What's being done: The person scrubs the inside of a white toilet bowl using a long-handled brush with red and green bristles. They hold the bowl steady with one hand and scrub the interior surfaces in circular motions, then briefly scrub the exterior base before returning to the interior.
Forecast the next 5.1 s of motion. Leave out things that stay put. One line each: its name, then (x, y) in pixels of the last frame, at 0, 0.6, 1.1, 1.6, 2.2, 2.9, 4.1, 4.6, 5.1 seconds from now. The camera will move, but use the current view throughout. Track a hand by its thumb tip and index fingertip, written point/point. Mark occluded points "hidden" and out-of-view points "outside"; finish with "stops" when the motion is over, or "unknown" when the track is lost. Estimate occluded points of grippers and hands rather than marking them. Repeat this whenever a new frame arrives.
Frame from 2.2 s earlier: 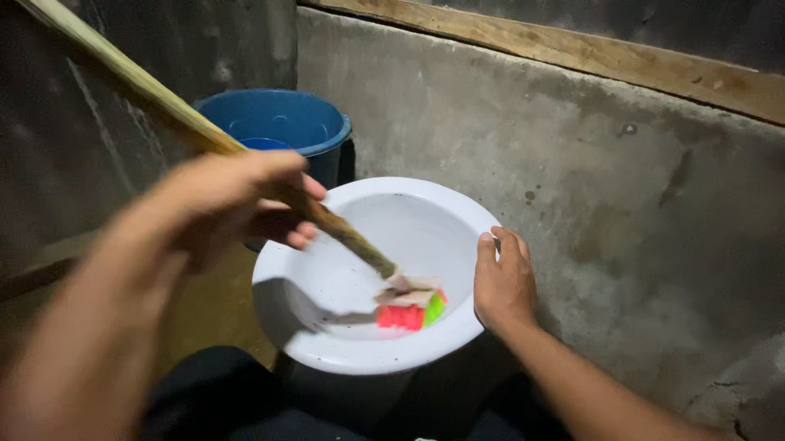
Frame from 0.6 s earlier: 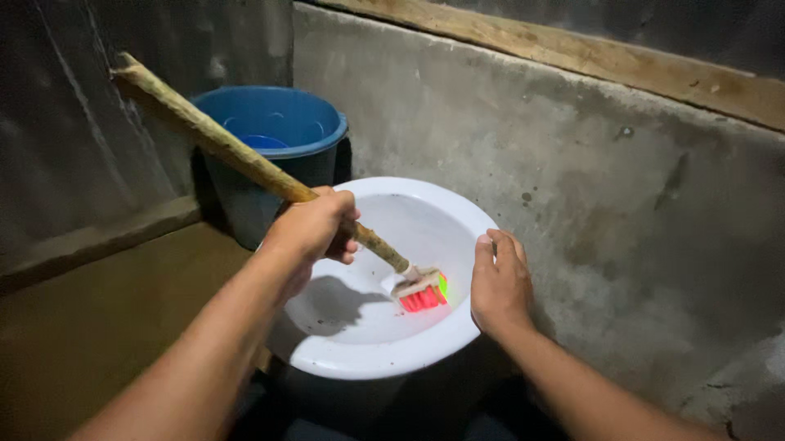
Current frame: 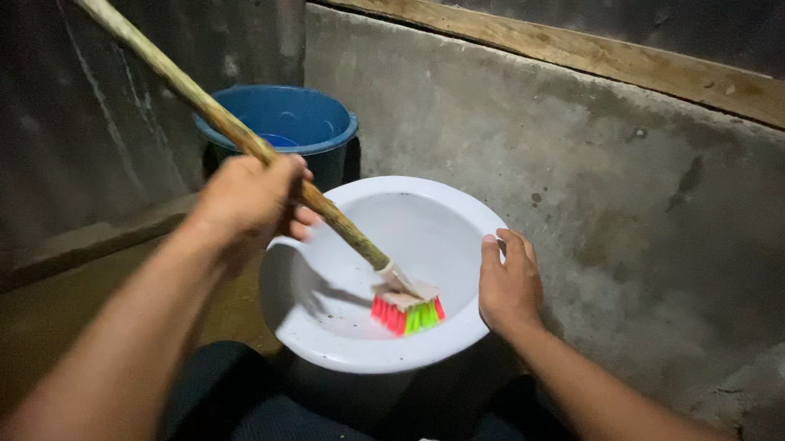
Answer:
long wooden-handled brush with red and green bristles: (267, 154) (285, 149) (252, 157) (257, 142) (243, 144) (265, 99) (265, 86) (269, 97) (305, 101)
left hand: (302, 163)/(313, 190) (338, 179)/(325, 181) (305, 184)/(300, 193) (314, 170)/(297, 169) (328, 184)/(312, 194) (328, 159)/(310, 162) (297, 119)/(292, 140) (299, 127)/(296, 148) (329, 135)/(320, 159)
right hand: (491, 238)/(500, 231) (485, 246)/(502, 231) (479, 255)/(498, 231) (477, 254)/(496, 234) (466, 255)/(491, 235) (449, 255)/(482, 238) (443, 251)/(488, 232) (440, 265)/(493, 241) (446, 264)/(500, 253)

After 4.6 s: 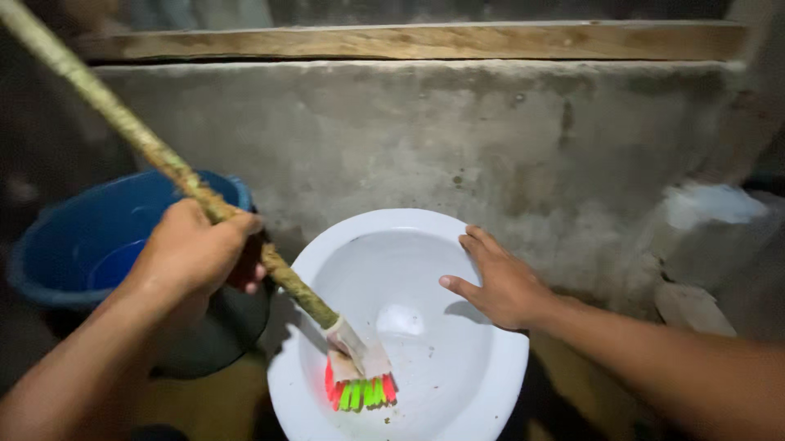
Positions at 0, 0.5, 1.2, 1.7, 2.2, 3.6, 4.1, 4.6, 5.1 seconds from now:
long wooden-handled brush with red and green bristles: (208, 200) (244, 186) (255, 181) (285, 195) (292, 204) (225, 212) (207, 205) (184, 188) (191, 190)
left hand: (258, 217)/(264, 240) (289, 211)/(287, 239) (284, 194)/(285, 216) (315, 208)/(317, 228) (323, 219)/(323, 230) (280, 227)/(281, 245) (255, 218)/(254, 242) (227, 210)/(236, 245) (245, 204)/(240, 233)
right hand: (446, 280)/(471, 237) (448, 276)/(481, 243) (473, 281)/(512, 269) (493, 310)/(519, 293) (495, 311)/(523, 294) (490, 307)/(519, 289) (493, 310)/(519, 290) (493, 305)/(519, 286) (499, 305)/(526, 285)

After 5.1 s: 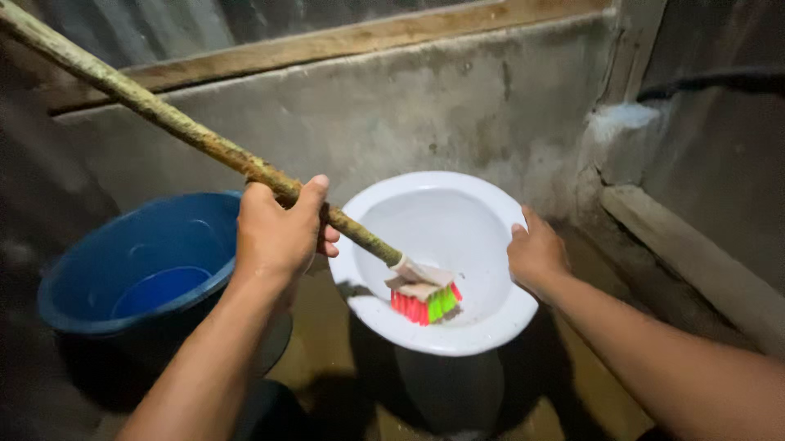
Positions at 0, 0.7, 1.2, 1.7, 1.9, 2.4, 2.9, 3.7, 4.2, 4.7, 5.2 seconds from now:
long wooden-handled brush with red and green bristles: (272, 179) (328, 202) (329, 204) (321, 190) (350, 212) (310, 194) (322, 209) (307, 201) (289, 178) (284, 183) (198, 210)
left hand: (323, 178)/(320, 208) (376, 216)/(368, 225) (379, 225)/(367, 226) (371, 212)/(363, 217) (401, 220)/(396, 223) (358, 214)/(357, 215) (373, 232)/(369, 223) (353, 227)/(349, 219) (336, 197)/(324, 203) (289, 159)/(305, 172) (201, 190)/(217, 193)
right hand: (516, 226)/(527, 207) (502, 231)/(521, 206) (481, 248)/(519, 216) (475, 248)/(520, 225) (481, 243)/(519, 221) (504, 255)/(522, 221) (492, 241)/(521, 219) (487, 244)/(525, 222) (483, 242)/(520, 217) (472, 236)/(509, 211) (391, 265)/(405, 238)

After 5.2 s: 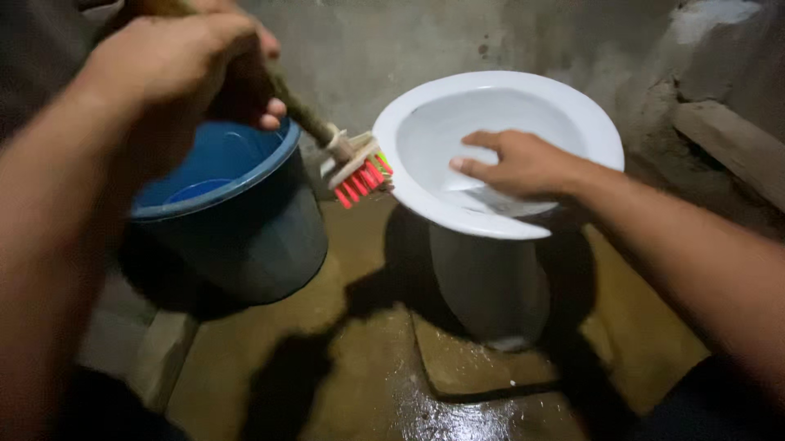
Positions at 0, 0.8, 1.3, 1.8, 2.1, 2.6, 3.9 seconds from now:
long wooden-handled brush with red and green bristles: (251, 67) (268, 96) (294, 104) (261, 110) (311, 112) (305, 266) (425, 405)
left hand: (255, 37)/(273, 48) (255, 75)/(287, 82) (263, 52)/(301, 74) (265, 45)/(281, 78) (226, 46)/(251, 93) (347, 237)/(381, 261) (421, 332)/(418, 316)
right hand: (454, 167)/(465, 143) (444, 200)/(465, 170) (465, 223)/(472, 172) (466, 228)/(455, 160) (481, 219)/(467, 157) (459, 226)/(443, 160) (459, 225)/(454, 161)

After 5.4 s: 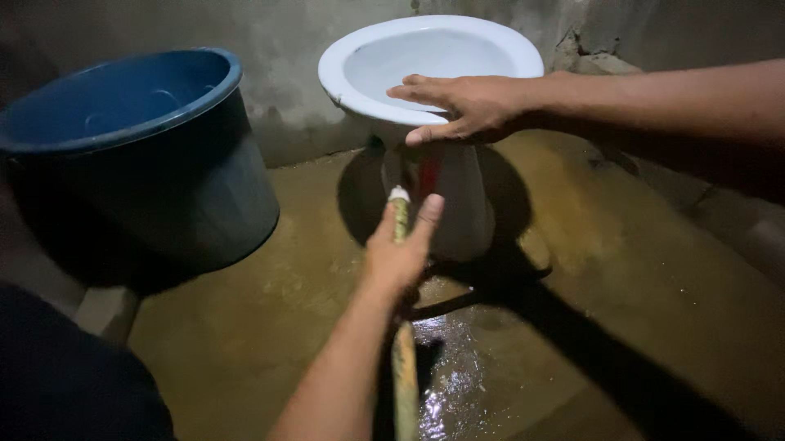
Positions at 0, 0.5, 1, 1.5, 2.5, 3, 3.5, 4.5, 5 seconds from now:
long wooden-handled brush with red and green bristles: (404, 325) (380, 321) (387, 265) (355, 163) (277, 138) (274, 122) (307, 124) (304, 139) (282, 131)
left hand: (439, 209)/(391, 199) (405, 226)/(389, 217) (401, 247)/(399, 222) (358, 179)/(369, 177) (315, 140)/(325, 160) (305, 124)/(327, 144) (345, 124)/(359, 160) (328, 121)/(334, 153) (325, 118)/(334, 144)
right hand: (418, 143)/(393, 92) (416, 116)/(402, 77) (417, 113)/(402, 77) (423, 121)/(404, 83) (432, 127)/(404, 81) (439, 126)/(419, 90) (436, 121)/(418, 103) (435, 126)/(431, 112) (439, 131)/(442, 115)

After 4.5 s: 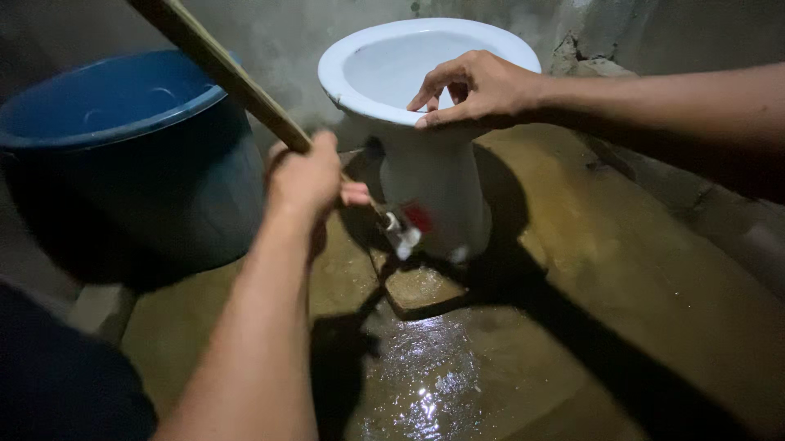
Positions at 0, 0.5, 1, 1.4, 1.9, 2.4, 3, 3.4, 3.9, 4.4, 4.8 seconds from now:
long wooden-handled brush with red and green bristles: (294, 137) (274, 129) (238, 59) (240, 87) (245, 99) (274, 74) (260, 87) (232, 109) (237, 85) (214, 59) outside
left hand: (319, 120)/(325, 152) (318, 116)/(327, 142) (286, 59)/(283, 89) (283, 83)/(286, 109) (277, 78)/(303, 109) (245, 3)/(272, 52) (209, 25)/(261, 74) (236, 72)/(254, 107) (239, 48)/(261, 95) (211, 36)/(225, 61) (235, 51)/(250, 73)
right hand: (427, 126)/(424, 113) (432, 132)/(435, 116) (432, 140)/(423, 120) (418, 141)/(418, 123) (415, 135)/(413, 118) (412, 124)/(412, 108) (409, 122)/(414, 105) (407, 119)/(413, 101) (404, 120)/(409, 100) (406, 120)/(410, 102) (410, 108)/(423, 106)

